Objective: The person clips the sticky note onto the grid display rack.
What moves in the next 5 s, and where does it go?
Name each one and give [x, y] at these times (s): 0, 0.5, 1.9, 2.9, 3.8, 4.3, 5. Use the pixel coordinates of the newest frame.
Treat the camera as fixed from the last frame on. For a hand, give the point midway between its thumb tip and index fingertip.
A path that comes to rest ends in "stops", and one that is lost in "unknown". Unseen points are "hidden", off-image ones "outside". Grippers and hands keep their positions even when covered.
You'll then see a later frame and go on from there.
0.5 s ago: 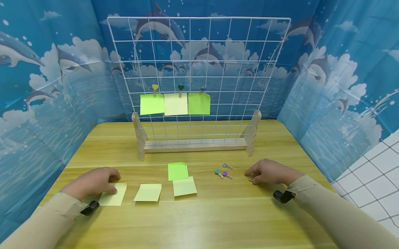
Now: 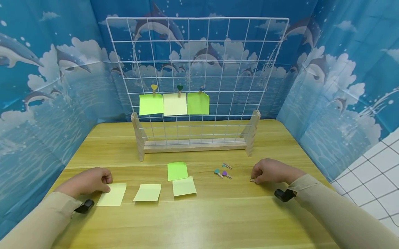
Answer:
pale yellow sticky note: [112, 195] [113, 195] [122, 181] [179, 146] [210, 116] [219, 108] [221, 105]
red heart clothespin: [254, 181] [254, 180] [253, 180] [251, 167] [249, 165] [251, 165] [252, 161]
left hand: [115, 188] [115, 188] [124, 173] [174, 142] [209, 108] [218, 98] [221, 94]
right hand: [260, 182] [261, 181] [261, 182] [256, 168] [253, 166] [256, 166] [257, 160]

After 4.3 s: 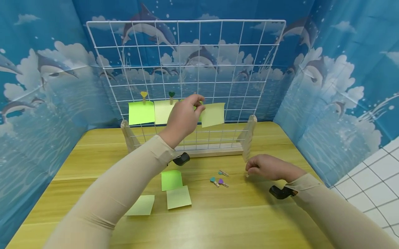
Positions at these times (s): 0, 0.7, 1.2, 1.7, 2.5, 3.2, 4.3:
red heart clothespin: [247, 172] [249, 168] [250, 168] [248, 161] [239, 118] [226, 96] [224, 96]
right hand: [253, 173] [254, 166] [255, 167] [253, 160] [246, 117] [234, 95] [231, 96]

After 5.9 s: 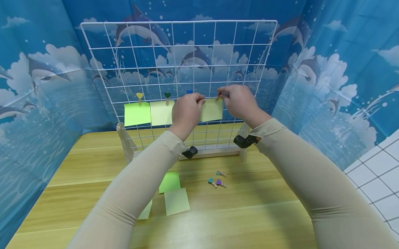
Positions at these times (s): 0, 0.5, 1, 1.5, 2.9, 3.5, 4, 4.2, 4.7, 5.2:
left hand: [212, 99] [212, 99] [212, 99] [212, 99] [212, 101] [209, 105] [206, 116] [203, 120] [195, 132] [187, 145]
right hand: [224, 93] [223, 92] [223, 92] [223, 92] [223, 93] [224, 92] [226, 98] [226, 101] [228, 113] [227, 127]

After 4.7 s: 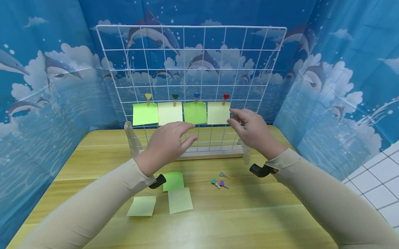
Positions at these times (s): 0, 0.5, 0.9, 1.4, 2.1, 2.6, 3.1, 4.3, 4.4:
left hand: [202, 132] [194, 145] [188, 153] [181, 158] [175, 163] [170, 168] [167, 175] [150, 193] [148, 194]
right hand: [234, 115] [233, 128] [230, 139] [228, 149] [227, 156] [227, 160] [226, 164] [227, 170] [227, 170]

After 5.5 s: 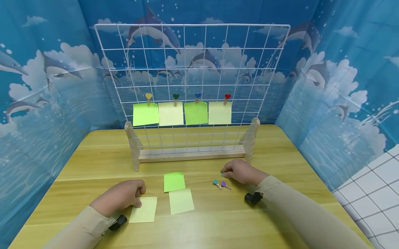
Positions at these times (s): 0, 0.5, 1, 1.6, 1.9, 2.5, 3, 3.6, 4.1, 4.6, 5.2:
pale yellow sticky note: [143, 210] [144, 209] [143, 210] [144, 212] [144, 211] [155, 197] [173, 182] [200, 164] [216, 151] [226, 142] [234, 135]
light blue heart clothespin: [224, 175] [224, 175] [223, 175] [224, 175] [224, 175] [223, 175] [223, 175] [228, 174] [239, 173] [248, 169] [253, 164]
left hand: [148, 201] [148, 200] [147, 202] [146, 203] [148, 201] [155, 188] [172, 173] [199, 155] [215, 142] [225, 132] [234, 125]
right hand: [229, 174] [229, 174] [229, 174] [229, 174] [229, 174] [230, 174] [230, 174] [233, 174] [244, 174] [253, 171] [259, 166]

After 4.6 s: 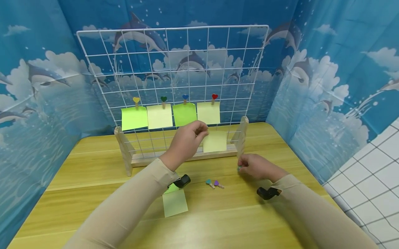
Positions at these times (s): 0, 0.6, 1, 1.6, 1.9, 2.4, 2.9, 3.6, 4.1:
pale yellow sticky note: [214, 141] [222, 134] [225, 130] [233, 119] [234, 116] [236, 113] stops
light blue heart clothespin: [239, 167] [244, 162] [247, 161] hidden hidden hidden [246, 156] [246, 120] [243, 100]
left hand: [214, 132] [222, 125] [227, 120] [233, 105] [233, 103] [234, 99] stops
right hand: [245, 169] [250, 164] [251, 161] [254, 165] [253, 167] [253, 163] [252, 154] [254, 119] [251, 98]

